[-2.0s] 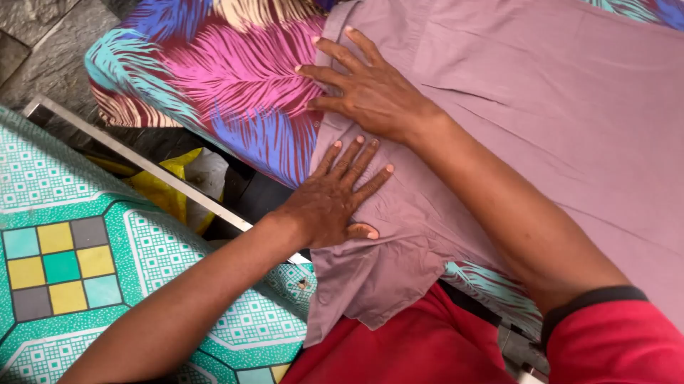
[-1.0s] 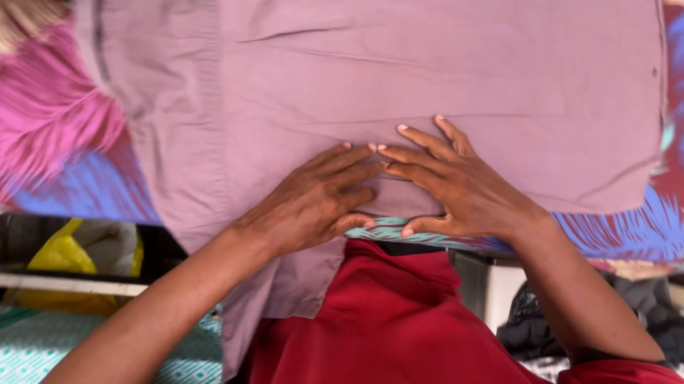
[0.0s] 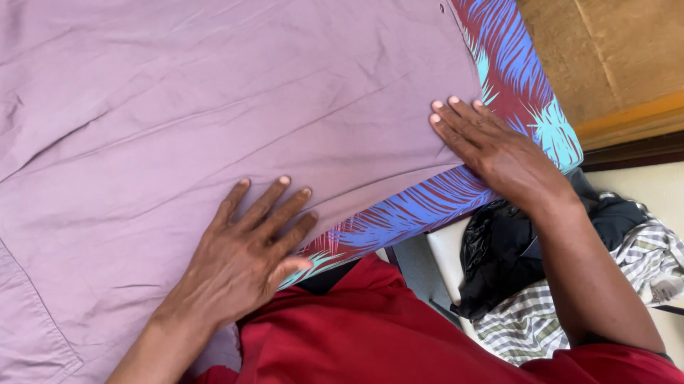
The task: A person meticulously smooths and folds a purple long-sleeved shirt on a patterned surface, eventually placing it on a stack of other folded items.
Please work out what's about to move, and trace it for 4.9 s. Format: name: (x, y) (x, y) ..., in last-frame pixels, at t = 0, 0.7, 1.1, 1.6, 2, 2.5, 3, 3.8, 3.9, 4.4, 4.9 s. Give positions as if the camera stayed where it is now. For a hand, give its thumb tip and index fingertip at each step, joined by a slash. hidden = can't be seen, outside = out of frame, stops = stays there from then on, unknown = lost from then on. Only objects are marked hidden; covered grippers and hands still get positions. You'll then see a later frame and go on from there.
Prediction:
left hand: (313, 265)/(313, 216) (291, 180)/(261, 104) (293, 195)/(259, 104) (275, 253)/(275, 185) (117, 291)/(60, 219) (166, 293)/(136, 230) (182, 300)/(127, 224) (181, 295)/(124, 221) (183, 294)/(127, 218) (152, 251)/(99, 171) (83, 150)/(12, 89)
right hand: (464, 152)/(432, 120) (323, 158)/(302, 99) (407, 78)/(415, 28) (314, 135)/(298, 76) (265, 197)/(236, 143) (204, 238)/(171, 182) (338, 133)/(342, 78) outside outside outside outside

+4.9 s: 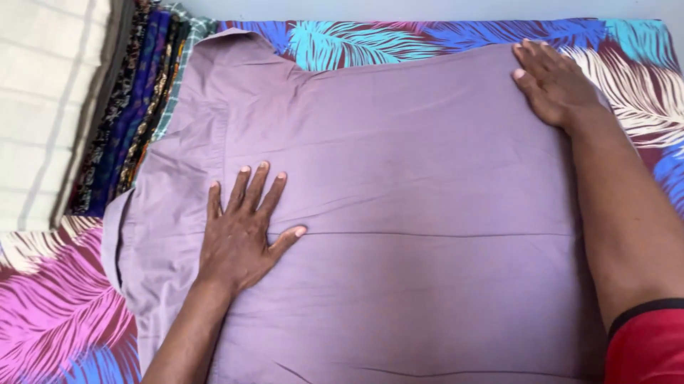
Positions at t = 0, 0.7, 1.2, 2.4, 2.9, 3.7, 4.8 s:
left hand: (302, 231)/(283, 175) (326, 263)/(324, 212) (361, 381)/(369, 283) outside/(290, 324) outside/(283, 308) outside/(274, 293) (305, 383)/(277, 295)
right hand: (517, 72)/(517, 45) (405, 301)/(385, 234) (524, 295)/(540, 239) (313, 366)/(315, 303) (287, 369)/(288, 307) (329, 351)/(333, 288) (326, 360)/(328, 295)

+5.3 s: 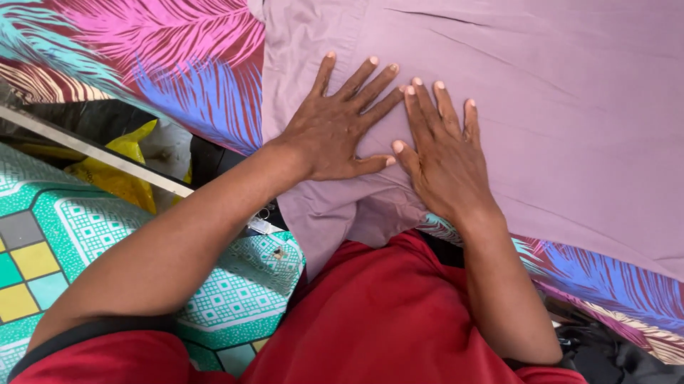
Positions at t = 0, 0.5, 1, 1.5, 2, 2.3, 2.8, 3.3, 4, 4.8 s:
left hand: (391, 161)/(405, 88) (367, 162)/(388, 98) (380, 182)/(404, 108) (419, 151)/(426, 87) (432, 111)/(454, 43) (433, 115)/(452, 44) (437, 111)/(451, 43) (443, 202)/(456, 148) (427, 161)/(443, 96) (449, 84)/(453, 31)
right hand: (397, 143)/(409, 90) (418, 145)/(435, 93) (475, 156)/(501, 105) (682, 169)/outside outside outside (573, 90)/(587, 38) (492, 212)/(494, 141) (532, 176)/(542, 126) (568, 133)/(581, 85)

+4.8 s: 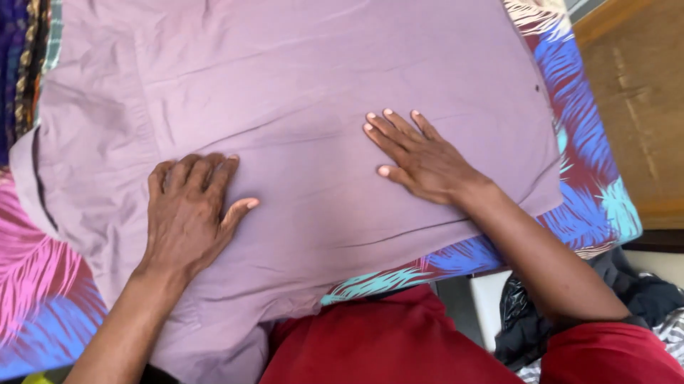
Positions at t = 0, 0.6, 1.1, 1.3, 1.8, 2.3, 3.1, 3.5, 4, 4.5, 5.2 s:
left hand: (256, 200)/(234, 158) (343, 24)/(313, 4) (367, 31)/(336, 4) (369, 31)/(336, 3) (369, 34)/(336, 2) (364, 31)/(332, 1) (252, 22)/outside (263, 18)/outside (265, 15)/outside (272, 16)/outside (277, 13)/outside
right hand: (379, 169)/(366, 128) (489, 41)/(495, 21) (486, 10)/outside (506, 9)/outside (452, 14)/outside outside outside (333, 6)/outside outside (476, 66)/(479, 31) (512, 140)/(521, 101)

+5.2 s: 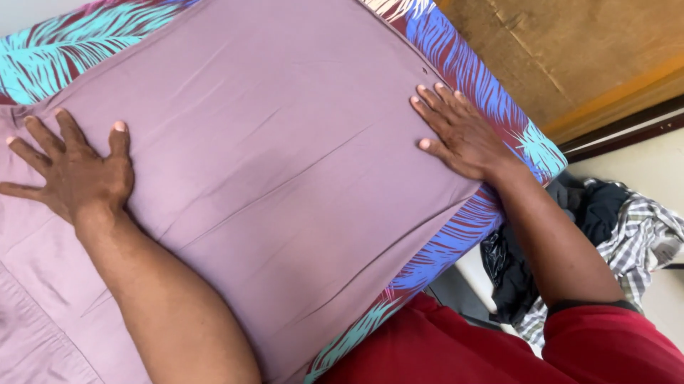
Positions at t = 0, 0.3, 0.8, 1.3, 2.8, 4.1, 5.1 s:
purple shirt: (219, 197) (219, 197) (219, 197) (219, 197) (219, 197) (219, 197) (235, 232)
left hand: (118, 122)/(55, 112) (130, 120)/(58, 101) (474, 152)/(477, 135) (477, 188)/(481, 138) outside/(163, 371) outside outside
right hand: (420, 143)/(412, 100) (477, 119)/(480, 86) (476, 165)/(482, 164) (485, 166)/(491, 170) (344, 303)/(307, 248) (375, 263)/(359, 269) (449, 212)/(402, 223)

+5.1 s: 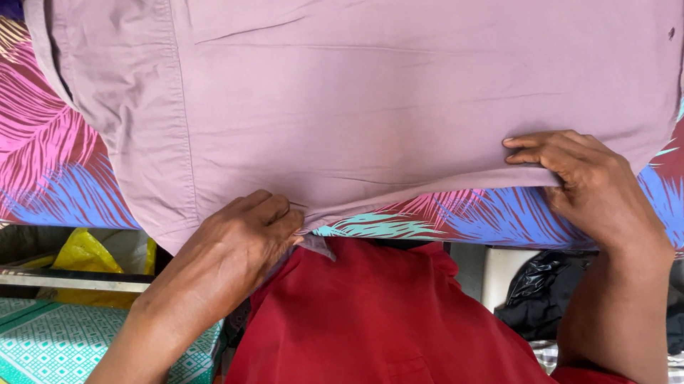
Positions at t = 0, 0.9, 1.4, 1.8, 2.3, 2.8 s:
purple shirt: (342, 69) (335, 20) (333, 12) (340, 0) outside (340, 6)
left hand: (303, 236)/(291, 247) (269, 23)/(292, 19) (159, 100)/(154, 54) (119, 109)/(112, 70) (142, 108)/(102, 56) (215, 145)/(208, 88)
right hand: (564, 188)/(508, 162) (584, 38)/(599, 17) (517, 27)/outside (282, 159)/(255, 151) outside (409, 136)/(389, 94)

